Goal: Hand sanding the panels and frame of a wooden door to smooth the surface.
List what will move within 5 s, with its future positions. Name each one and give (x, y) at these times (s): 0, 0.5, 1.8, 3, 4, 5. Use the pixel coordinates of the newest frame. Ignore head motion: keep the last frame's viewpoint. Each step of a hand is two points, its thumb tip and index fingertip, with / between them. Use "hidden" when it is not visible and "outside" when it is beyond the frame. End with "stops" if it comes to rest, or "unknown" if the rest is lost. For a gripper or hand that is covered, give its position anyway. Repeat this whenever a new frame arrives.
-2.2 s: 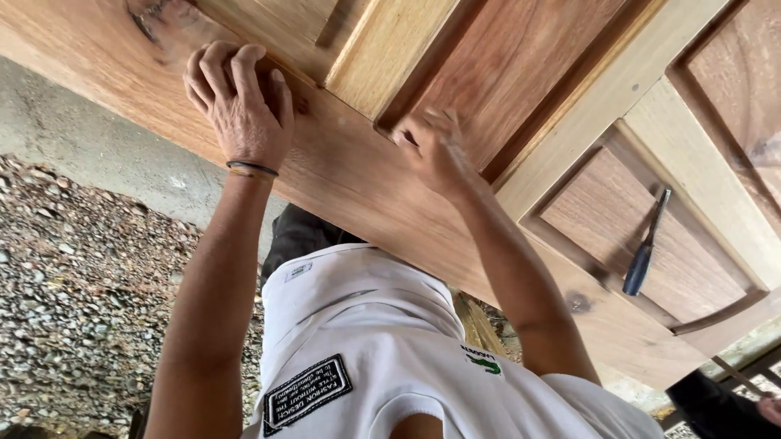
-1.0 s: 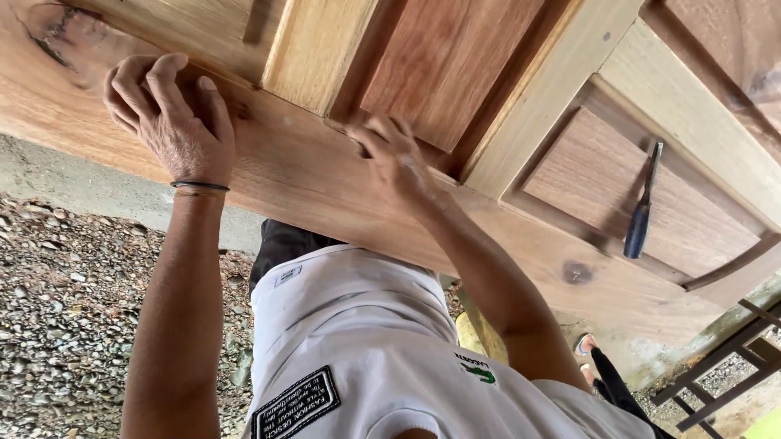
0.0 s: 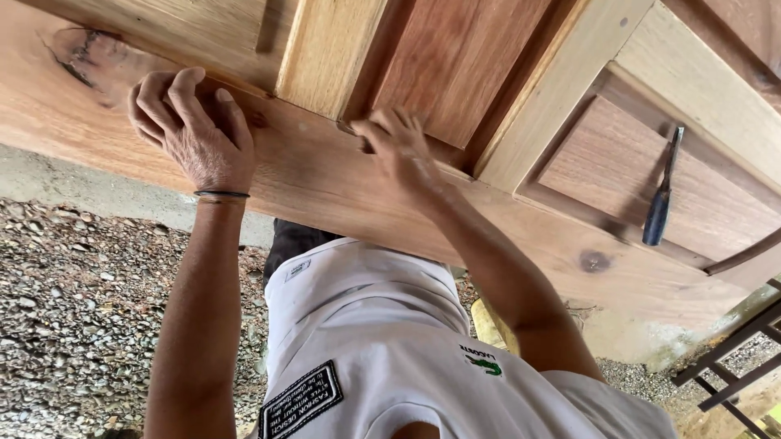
small folded piece of sandpaper: (365, 143) (377, 146) (457, 167) (473, 174) (430, 153) (414, 142)
right hand: (371, 149)/(361, 128) (380, 143)/(369, 136) (474, 172)/(453, 171) (487, 176)/(471, 174) (422, 161)/(418, 147) (409, 139)/(419, 144)

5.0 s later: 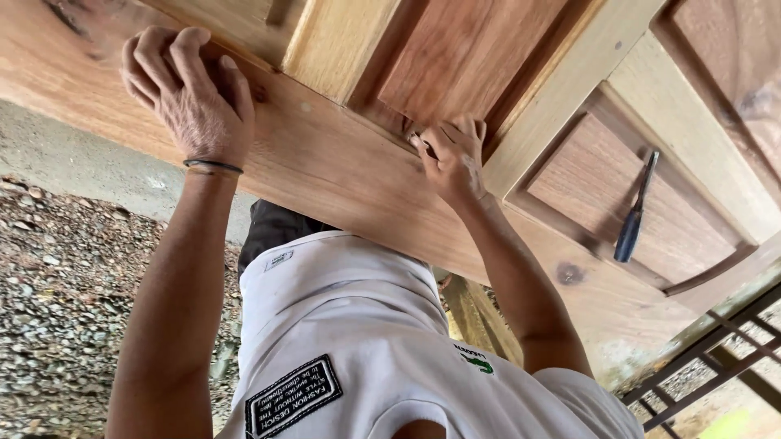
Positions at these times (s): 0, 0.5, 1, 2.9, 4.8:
small folded piece of sandpaper: (417, 139) (429, 145) (404, 134) (424, 155) (375, 120)
left hand: (228, 66)/(205, 39) (219, 65)/(196, 39) (219, 65)/(186, 42) unknown
right hand: (412, 135)/(422, 141) (416, 136)/(424, 144) (395, 125)/(402, 127) (425, 153)/(422, 140) (393, 117)/(379, 112)

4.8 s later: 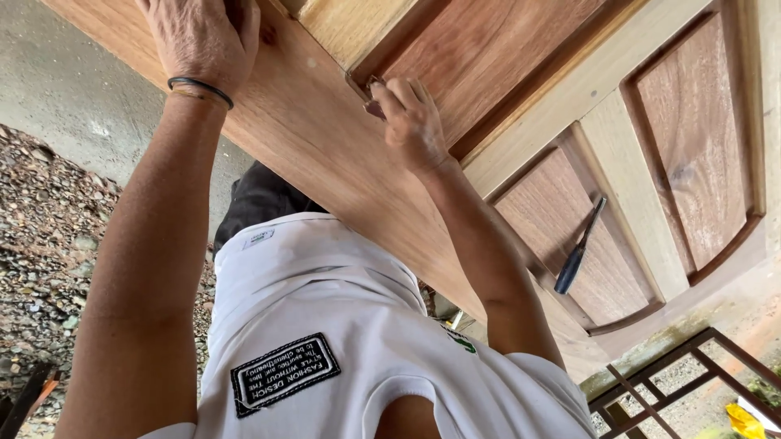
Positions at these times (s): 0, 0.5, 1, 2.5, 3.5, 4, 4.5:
small folded piece of sandpaper: (373, 99) (374, 99) (378, 102) (418, 145) (429, 156) stops
right hand: (391, 101)/(380, 91) (395, 100)/(384, 89) (405, 108)/(386, 94) (418, 136)/(416, 128) (420, 150)/(425, 145) stops

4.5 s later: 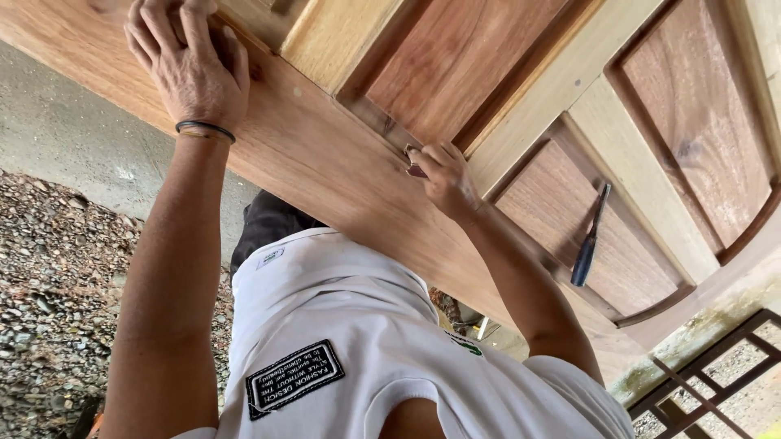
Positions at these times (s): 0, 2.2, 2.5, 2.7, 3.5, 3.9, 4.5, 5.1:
small folded piece of sandpaper: (414, 162) (385, 120) (414, 148) (366, 106) (409, 198) (409, 136) (424, 149) (438, 161)
left hand: (224, 34)/(205, 11) (226, 35)/(216, 34) (218, 35)/outside (215, 31)/outside (444, 175)/(453, 161) (407, 138)/(397, 128) (434, 149)/(416, 151) (442, 156)/(427, 154)
right hand: (410, 155)/(410, 152) (388, 111)/(389, 119) (419, 134)/(419, 150) (386, 103)/(381, 115) (415, 186)/(393, 178) (456, 234)/(462, 236) (464, 247)/(468, 244) (461, 248)/(469, 246)

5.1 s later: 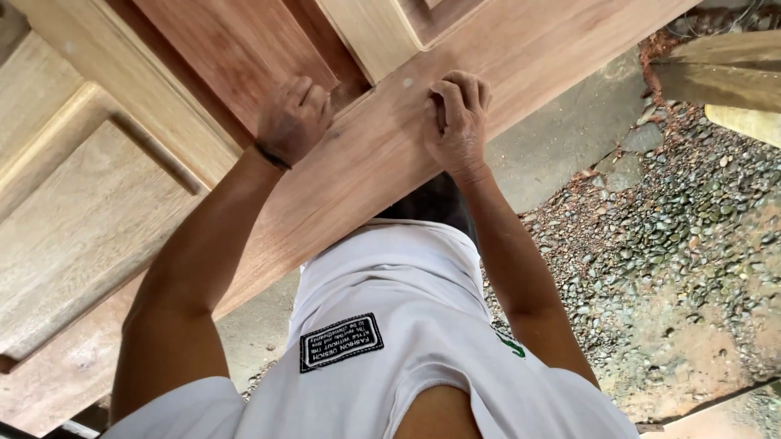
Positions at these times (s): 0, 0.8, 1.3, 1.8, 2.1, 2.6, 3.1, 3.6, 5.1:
small folded piece of sandpaper: (330, 96) hidden hidden (313, 109) (311, 109) (313, 108) (309, 112) (305, 116) (319, 112)
left hand: (325, 89)/(316, 110) (329, 87)/(325, 107) (329, 87)/(326, 104) (313, 107)/(304, 116) (312, 106)/(303, 117) (313, 104)/(305, 114) (323, 94)/(321, 105) (303, 111)/(303, 118) (319, 117)/(320, 109)
right hand: (434, 103)/(433, 93) (437, 103)/(433, 97) (440, 103)/(434, 97) (337, 89)/(341, 86) (339, 77)/(342, 86) (358, 32)/(355, 30) (469, 71)/(479, 49) (470, 75)/(479, 53) (463, 80)/(475, 55)

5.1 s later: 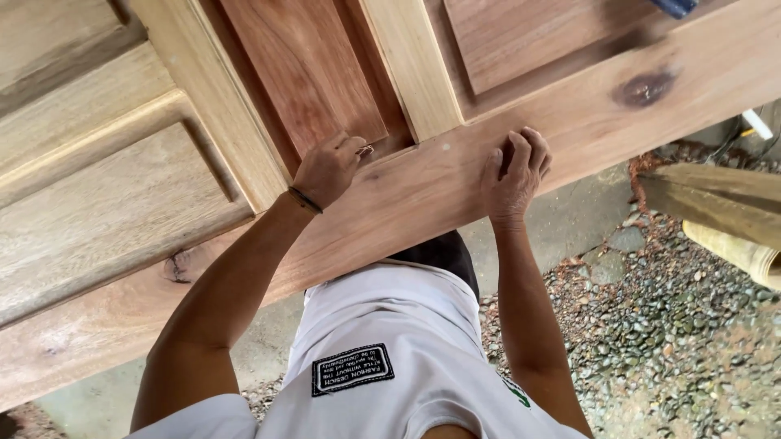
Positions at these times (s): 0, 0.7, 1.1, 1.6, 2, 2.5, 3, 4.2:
small folded piece of sandpaper: (365, 151) hidden hidden hidden hidden (410, 136) hidden hidden
left hand: (364, 156)/(367, 149) (400, 131)/(395, 142) (396, 143)/(389, 147) (383, 144)/(376, 148) (390, 144)/(384, 143) (404, 135)/(397, 136) (399, 133)/(398, 136) (393, 128)/(392, 133)

